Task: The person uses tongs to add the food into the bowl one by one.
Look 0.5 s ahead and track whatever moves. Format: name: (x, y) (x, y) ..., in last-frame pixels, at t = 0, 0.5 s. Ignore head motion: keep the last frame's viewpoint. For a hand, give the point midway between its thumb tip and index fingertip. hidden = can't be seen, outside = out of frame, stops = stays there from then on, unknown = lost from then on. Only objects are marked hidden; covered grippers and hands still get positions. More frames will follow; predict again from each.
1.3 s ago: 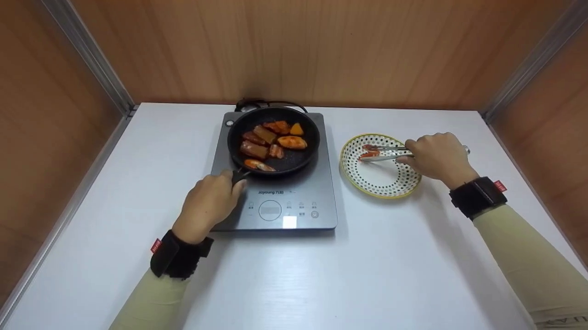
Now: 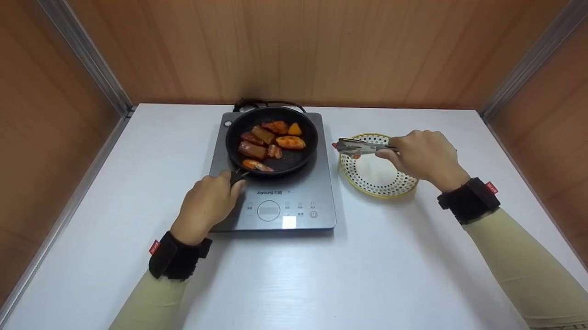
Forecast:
metal tongs: (381, 148) (329, 142)
red-orange shrimp: (347, 150) (297, 151)
right hand: (384, 155) (335, 148)

